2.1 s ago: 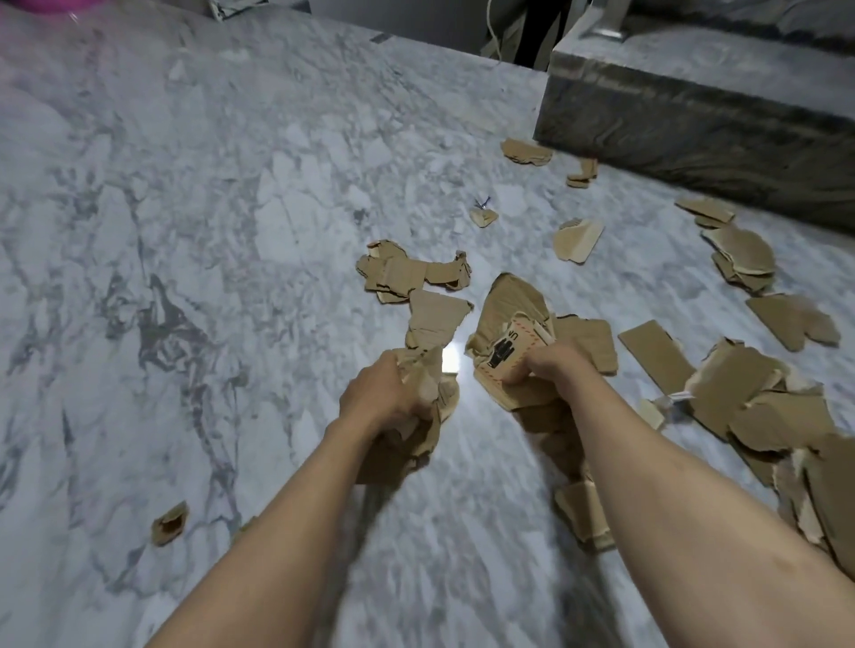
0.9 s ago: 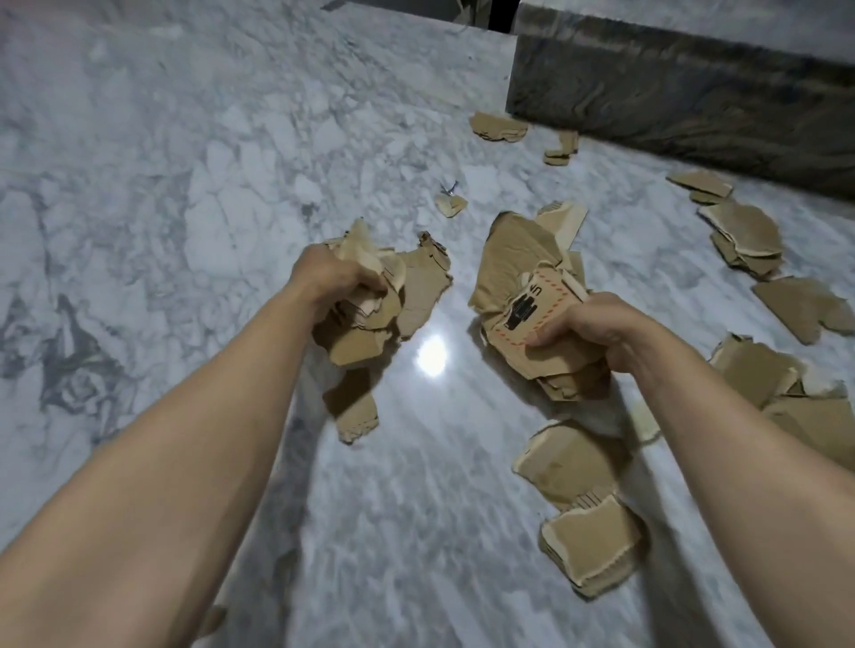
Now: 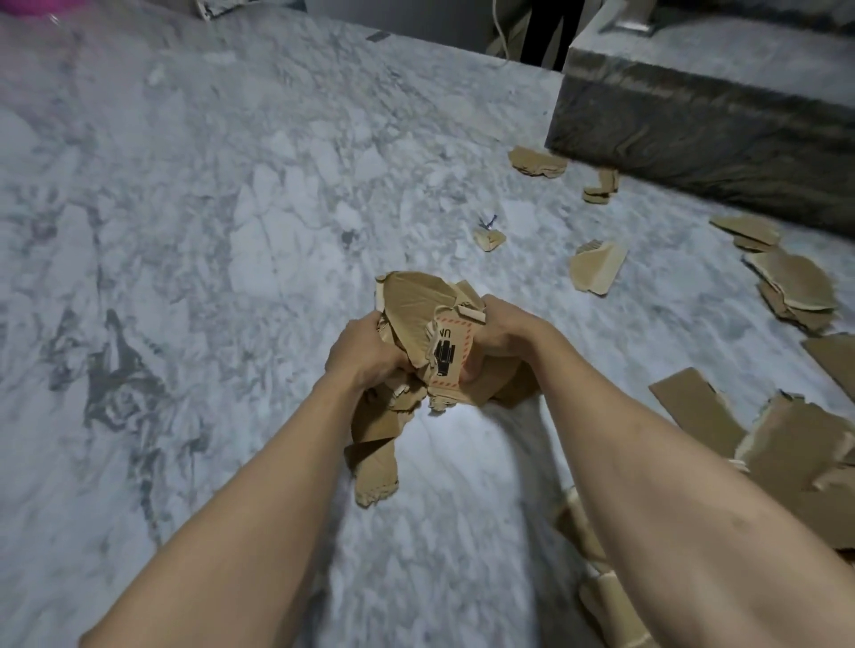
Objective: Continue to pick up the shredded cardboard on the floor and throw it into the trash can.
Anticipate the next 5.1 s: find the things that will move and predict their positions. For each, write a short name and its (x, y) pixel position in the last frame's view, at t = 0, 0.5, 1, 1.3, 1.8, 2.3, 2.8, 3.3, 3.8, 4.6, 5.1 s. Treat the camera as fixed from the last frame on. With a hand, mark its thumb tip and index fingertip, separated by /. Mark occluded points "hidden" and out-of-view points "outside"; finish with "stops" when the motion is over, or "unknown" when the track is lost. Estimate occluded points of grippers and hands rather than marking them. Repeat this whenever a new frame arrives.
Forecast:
bunch of torn cardboard scraps: (390, 381) (357, 354) hidden hidden hidden hidden hidden hidden hidden hidden hidden
cardboard bunch with printed label: (445, 341) (488, 308) hidden hidden hidden hidden hidden hidden hidden hidden hidden
stack of brown cardboard scraps: hidden hidden hidden hidden hidden hidden hidden hidden hidden outside (160, 633)
left hand: (420, 363)/(392, 328) (408, 354)/(379, 309) unknown
right hand: (460, 371)/(474, 321) (492, 389)/(487, 330) unknown

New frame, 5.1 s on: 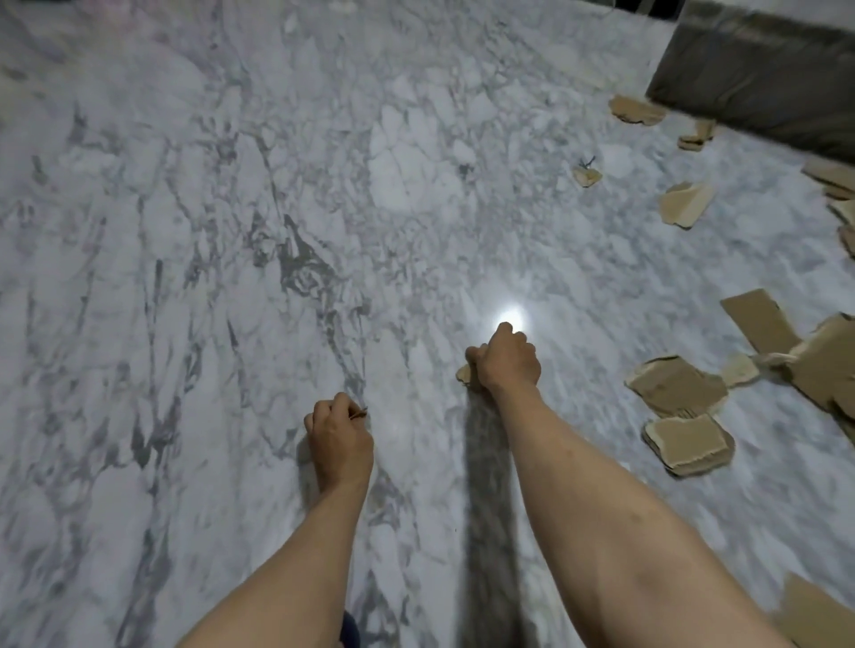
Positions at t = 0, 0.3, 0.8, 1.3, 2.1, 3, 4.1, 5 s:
stack of brown cardboard scraps: (355, 413) (476, 402) (682, 384) (702, 394) (830, 571) outside outside outside
cardboard scrap bunch with pale top piece: (468, 373) (551, 368) (692, 437) (704, 444) outside outside outside outside
left hand: (345, 427)/(356, 420) (426, 387)/(430, 372) (687, 400)/(639, 356) (705, 415)/(690, 396) (829, 586)/(826, 567) outside outside outside
right hand: (478, 344)/(500, 338) (573, 348)/(583, 347) (673, 434)/(736, 426) (698, 458)/(733, 440) outside outside outside outside

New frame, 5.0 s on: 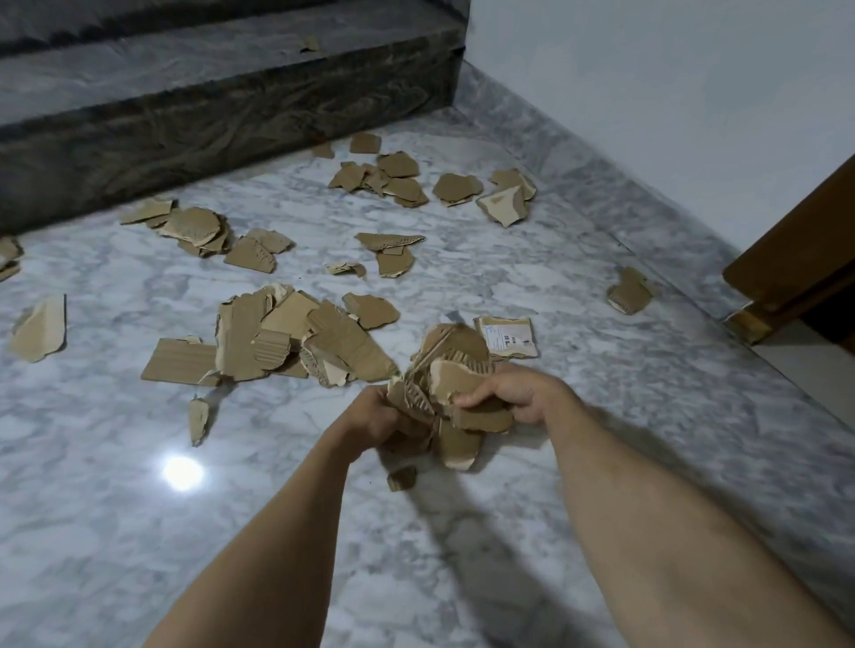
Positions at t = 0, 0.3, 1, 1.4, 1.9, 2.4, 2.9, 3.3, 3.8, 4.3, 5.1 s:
stack of brown cardboard scraps: (412, 408) (389, 360) (465, 347) (485, 339) (478, 347) (456, 416) (348, 336) (294, 313) (277, 303) (275, 338) (224, 329)
cardboard scrap bunch with pale top piece: (462, 387) (508, 341) (529, 334) (607, 301) (578, 318) (544, 356) (476, 335) (354, 358) (376, 324) (359, 339) (333, 296)
left hand: (418, 439)/(418, 420) (403, 389)/(400, 369) (452, 348)/(444, 341) (490, 349)/(473, 334) (486, 365)/(472, 355) (438, 431)/(432, 395) (352, 354)/(338, 349) (314, 312)/(283, 322) (293, 305)/(285, 298) (299, 345)/(280, 344) (248, 328)/(239, 323)
right hand: (456, 409)/(451, 399) (498, 354)/(508, 335) (527, 345)/(548, 316) (600, 311)/(641, 291) (579, 335)/(603, 291) (542, 379)/(560, 343) (471, 355)/(479, 338) (345, 377)/(372, 340) (364, 343)/(383, 325) (362, 347)/(383, 299) (341, 311)/(339, 303)

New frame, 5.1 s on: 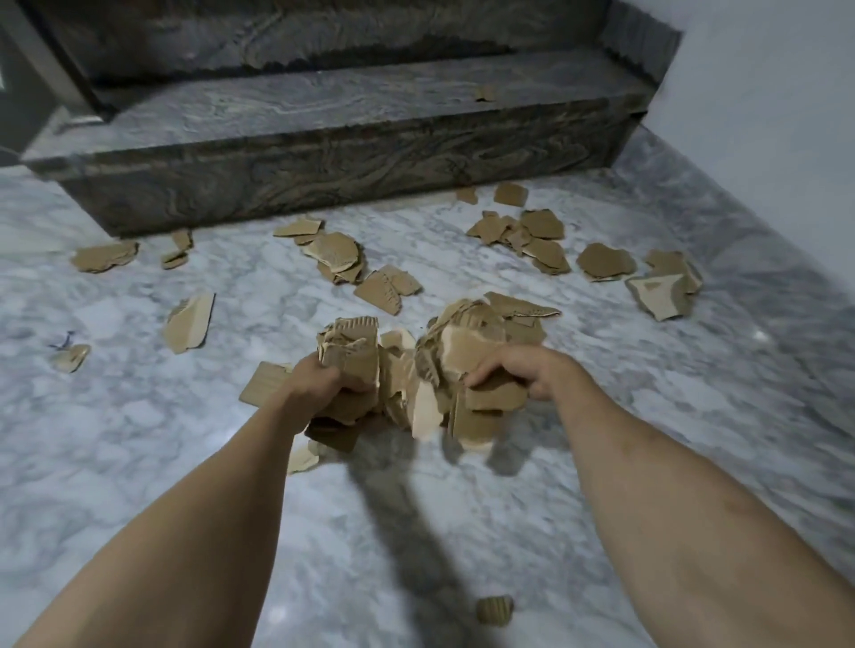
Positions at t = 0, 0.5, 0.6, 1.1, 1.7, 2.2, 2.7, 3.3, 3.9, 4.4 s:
stack of brown cardboard scraps: (347, 378) (301, 398) (283, 393) (282, 410) (289, 445) (392, 458) (302, 424) (308, 409) (292, 386) (375, 327)
cardboard scrap bunch with pale top piece: (462, 371) (418, 405) (425, 387) (362, 382) (402, 381) outside outside (447, 391) (432, 373) (506, 341)
left hand: (370, 386)/(361, 372) (328, 406)/(320, 390) (303, 396)/(278, 381) (302, 422)/(277, 405) (297, 447)/(298, 438) (401, 487)/(397, 457) (314, 443)/(306, 421) (318, 435)/(288, 402) (303, 399)/(296, 388) (386, 343)/(379, 327)
right hand: (467, 391)/(466, 379) (420, 424)/(434, 369) (428, 403)/(443, 372) (361, 395)/(396, 347) (401, 407)/(413, 387) outside/(507, 601) outside/(525, 633) (442, 404)/(473, 369) (426, 386)/(452, 362) (503, 349)/(542, 300)

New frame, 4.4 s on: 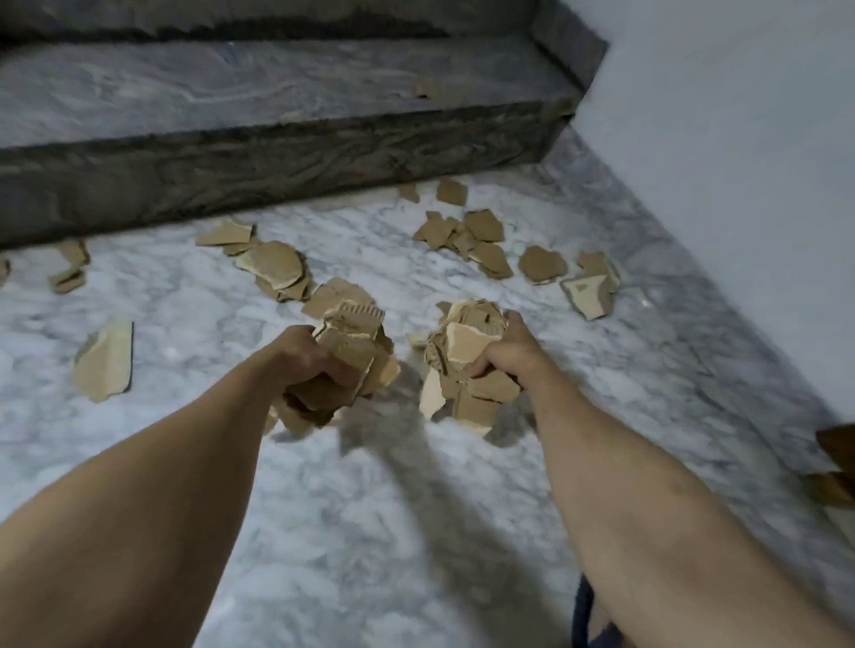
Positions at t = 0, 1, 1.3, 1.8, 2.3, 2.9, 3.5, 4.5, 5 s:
stack of brown cardboard scraps: (342, 363) (377, 304) (343, 300) (346, 303) (133, 207) (141, 340) (123, 330) (87, 280) outside
cardboard scrap bunch with pale top piece: (468, 361) (479, 343) (467, 307) (439, 272) (344, 228) (270, 288) (232, 270) (214, 245) (185, 275)
left hand: (358, 383)/(344, 360) (399, 304)/(374, 298) (364, 292)/(327, 295) (367, 310)/(337, 297) (165, 228)/(147, 232) (155, 340)/(109, 343) (139, 333)/(126, 327) (112, 277)/(90, 286) (7, 340)/outside
right hand: (468, 373)/(497, 317) (482, 352)/(486, 313) (467, 315)/(482, 297) (436, 287)/(443, 280) (338, 241)/(353, 235) (265, 290)/(287, 268) (234, 275)/(243, 260) (205, 257)/(224, 221) (174, 286)/(182, 252)

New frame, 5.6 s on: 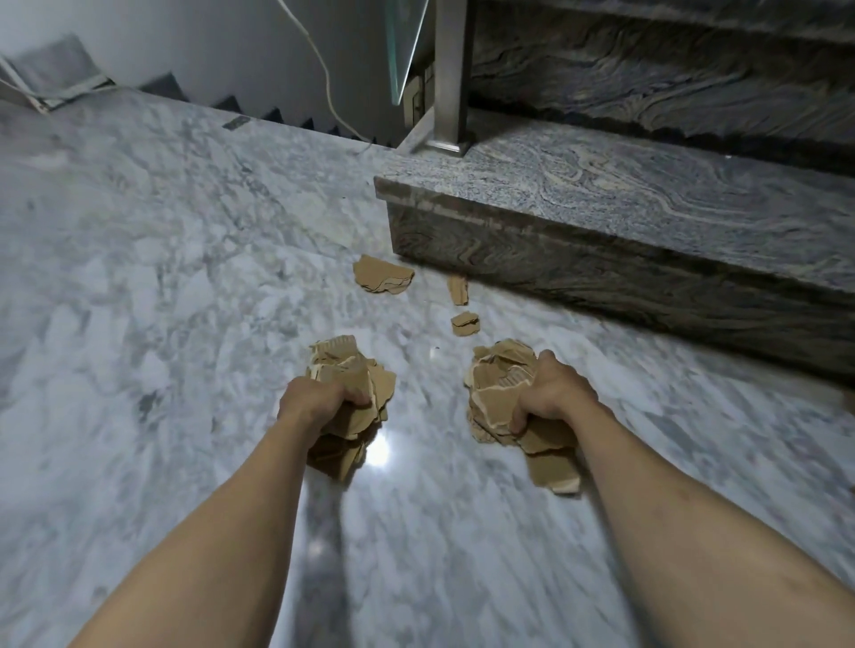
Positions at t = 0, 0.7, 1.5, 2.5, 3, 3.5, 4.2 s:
stack of brown cardboard scraps: (347, 401) (363, 349) (361, 343) (364, 344) (383, 350) (377, 351) (376, 348)
cardboard scrap bunch with pale top piece: (516, 405) (444, 321) (431, 300) (452, 305) (573, 365) (445, 306) (432, 300)
left hand: (375, 395)/(338, 399) (384, 344)/(353, 333) (384, 336)/(354, 327) (387, 337)/(355, 327) (408, 357)/(342, 342) (394, 349)/(358, 338) (391, 350)/(359, 331)
right hand: (512, 428)/(537, 371) (436, 331)/(455, 277) (424, 322)/(439, 286) (437, 314)/(457, 294) (555, 380)/(570, 348) (468, 324)/(434, 259) (462, 314)/(438, 276)

